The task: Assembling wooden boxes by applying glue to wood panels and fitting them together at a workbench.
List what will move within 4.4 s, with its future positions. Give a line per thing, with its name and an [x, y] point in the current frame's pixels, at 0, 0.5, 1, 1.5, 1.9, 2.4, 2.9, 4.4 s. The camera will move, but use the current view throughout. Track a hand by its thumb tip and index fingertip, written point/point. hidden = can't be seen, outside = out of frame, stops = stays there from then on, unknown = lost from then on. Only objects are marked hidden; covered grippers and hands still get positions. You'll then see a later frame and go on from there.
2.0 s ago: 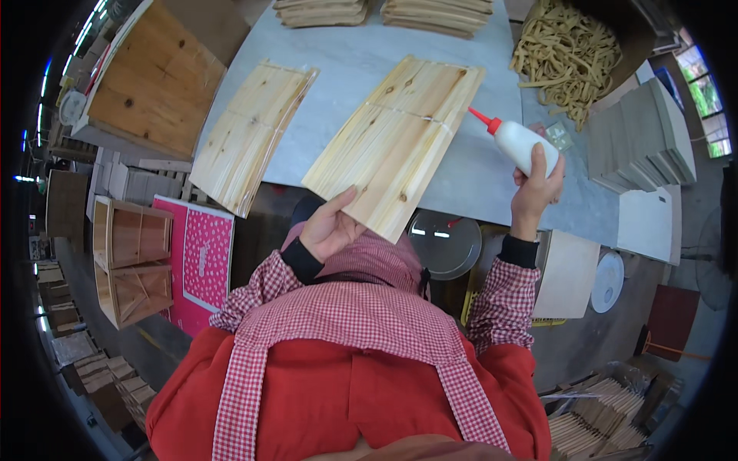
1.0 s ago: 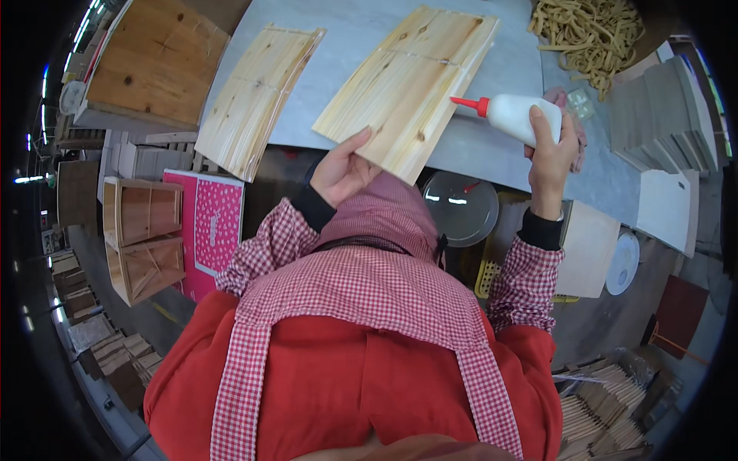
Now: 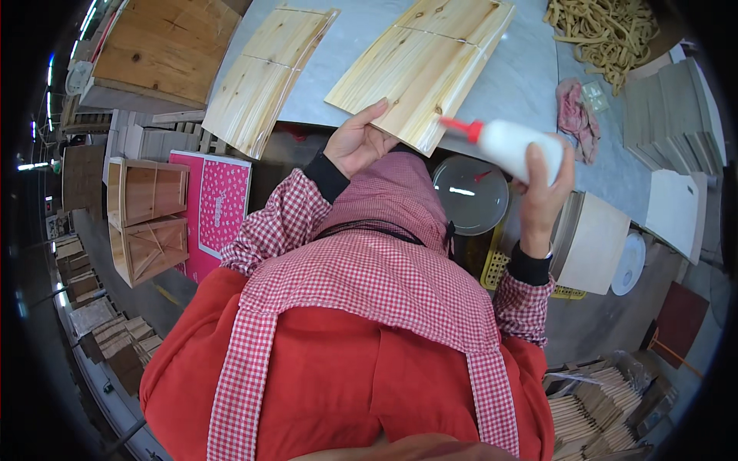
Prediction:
white glue bottle with red nozzle: [515, 149] [561, 137] [614, 125] [608, 99] [617, 118] hidden hidden hidden
knotty pine side panel: [421, 63] [421, 65] [421, 67] [421, 68] [421, 69] [424, 64] [402, 22] [344, 46]
right hand: [532, 143]/[540, 137] [568, 144]/[579, 145] [618, 128]/[624, 146] [618, 101]/[619, 107] [622, 122]/[630, 129] [568, 112]/[571, 90] [377, 147]/[365, 125] [580, 36]/[592, 26]

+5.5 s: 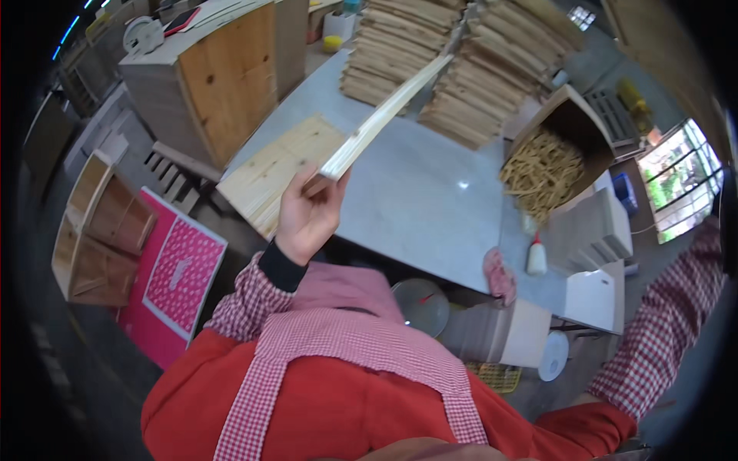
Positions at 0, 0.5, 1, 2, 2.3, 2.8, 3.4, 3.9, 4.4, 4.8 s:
knotty pine side panel: [378, 121] [339, 145] [318, 173] [382, 186] [380, 178] [379, 177] [381, 179] [378, 185] stops
pale grooved pine panel: hidden [484, 199] [409, 222] [410, 219] [411, 229] stops
small pale square board: hidden hidden hidden hidden hidden hidden [587, 225] [473, 151] [448, 149] [444, 147]
left hand: [306, 169]/[327, 162] [296, 183]/[318, 164] [317, 225]/[315, 205] [361, 245]/[358, 236] [351, 244]/[349, 228] [344, 243]/[341, 225] [354, 249]/[354, 239] [361, 247]/[359, 235] [355, 254]/[353, 242] [357, 255]/[354, 244]

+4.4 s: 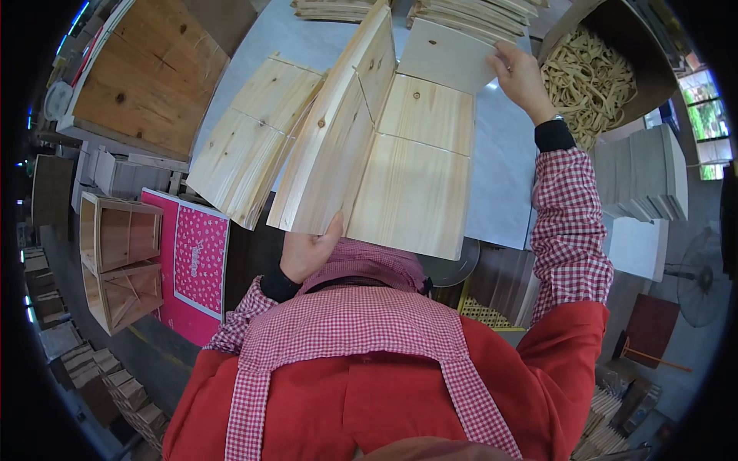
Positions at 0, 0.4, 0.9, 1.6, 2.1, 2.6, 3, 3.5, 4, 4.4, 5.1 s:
knotty pine side panel: [334, 133] [339, 132] [353, 130] [358, 128] [328, 101] [328, 101] [328, 101] [328, 101] [328, 101] [322, 112] [322, 117]
small pale square board: [447, 55] [443, 53] [431, 53] [434, 55] [415, 31] stops
thin plywood divider board: hidden hidden hidden hidden hidden [559, 246] [559, 238] [571, 182] [407, 69] [397, 70] [395, 70]
left hand: [339, 220]/[336, 203] [340, 222]/[336, 206] [346, 226]/[343, 211] [348, 226]/[341, 204] [332, 212]/[328, 201] [526, 267]/[520, 268] [551, 280]/[543, 275] [538, 251]/[539, 222] [321, 64]/[303, 35] [343, 81]/[337, 57] [340, 99]/[336, 55]
right hand: [492, 55]/[496, 51] [480, 51]/[486, 44] [440, 51]/[458, 40] [439, 48]/[454, 34] [503, 80]/[521, 62] [573, 253]/[582, 261] [572, 252]/[585, 259] [600, 201]/[611, 200] [448, 67]/[464, 55] [434, 68]/[449, 55] [430, 66]/[444, 51]

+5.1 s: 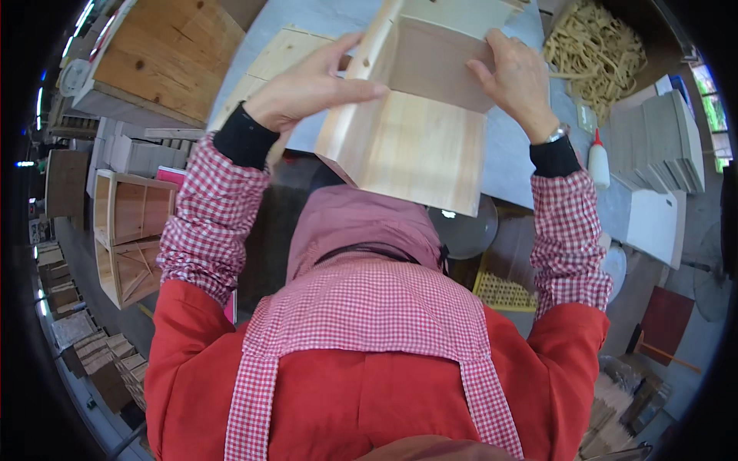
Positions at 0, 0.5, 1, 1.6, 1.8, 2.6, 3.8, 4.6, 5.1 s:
knotty pine side panel: [360, 109] [362, 85] [363, 83] [371, 75] [375, 88] [375, 88] [341, 95] stops
pine side panel with glued edge: hidden hidden hidden hidden hidden hidden [545, 143] [529, 129] [507, 125]
left hand: [383, 93]/[377, 43] [385, 94]/[380, 44] [380, 99]/[380, 45] [385, 102]/[385, 65] [352, 45]/[360, 35] unknown
right hand: [475, 63]/[490, 49] [467, 68]/[485, 58] [464, 67]/[481, 58] outside unknown

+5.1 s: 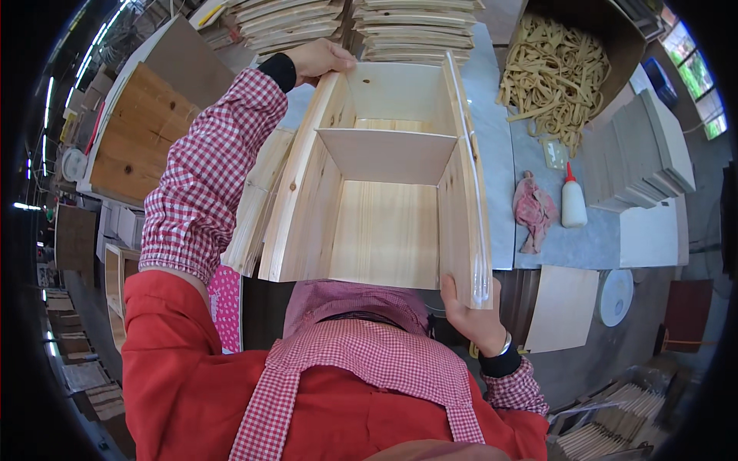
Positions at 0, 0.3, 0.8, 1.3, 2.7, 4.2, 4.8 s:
knotty pine side panel: [308, 179] [308, 193] [308, 207] [311, 274] stops
grooved pine panel with frame: [258, 202] [258, 202] [258, 202] hidden [326, 232] [371, 215] [375, 206]
thin plywood divider board: [389, 156] [389, 156] [397, 148] [408, 129] [408, 129] hidden hidden
pine side panel with glued edge: [464, 184] [468, 185] [472, 195] [483, 180] hidden hidden [458, 299]
left hand: [351, 64]/[356, 65] [367, 73]/[367, 66] [375, 117]/[364, 114] [359, 87]/[355, 82] [425, 293]/[416, 271] [295, 253]/[289, 209] [292, 254]/[285, 216]
right hand: [447, 281]/[464, 240] [453, 271]/[458, 261] [453, 270]/[460, 259] [463, 258]/[471, 240] [477, 274]/[447, 228] [414, 249]/[396, 226] [469, 293]/[501, 246]

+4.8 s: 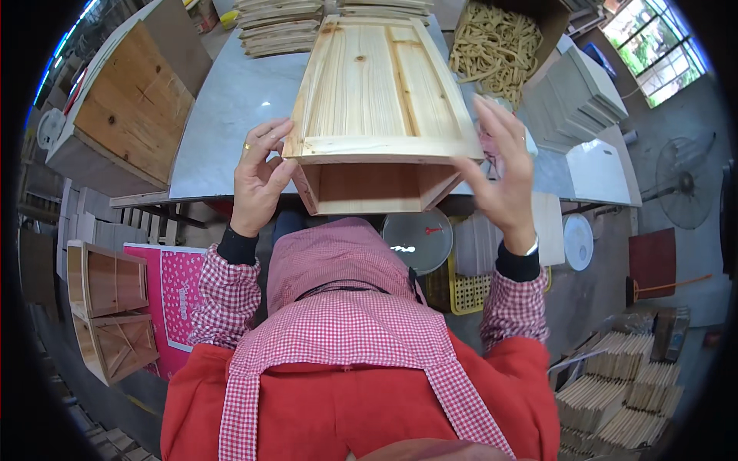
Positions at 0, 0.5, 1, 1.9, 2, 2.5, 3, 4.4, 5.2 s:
grooved pine panel with frame: [375, 90] [397, 78] [320, 103] stops
tan rubber band: hidden hidden hidden outside [405, 57] [410, 146] [358, 227] hidden [381, 130]
left hand: [292, 161]/[290, 123] [278, 168]/[276, 131] [288, 179]/[268, 132] [371, 76]/[343, 31] [412, 85]/[378, 61] [372, 178]/[384, 171] [313, 209]/[323, 216] [290, 216]/[289, 192] [460, 170]/[463, 157]
right hand: [451, 156]/[467, 107] [458, 173]/[467, 134] [456, 87]/[453, 75] [453, 4]/outside [432, 48]/[428, 38] [390, 153]/[399, 148] [412, 256]/[399, 227] [452, 185]/[454, 182] [466, 116]/[466, 117]

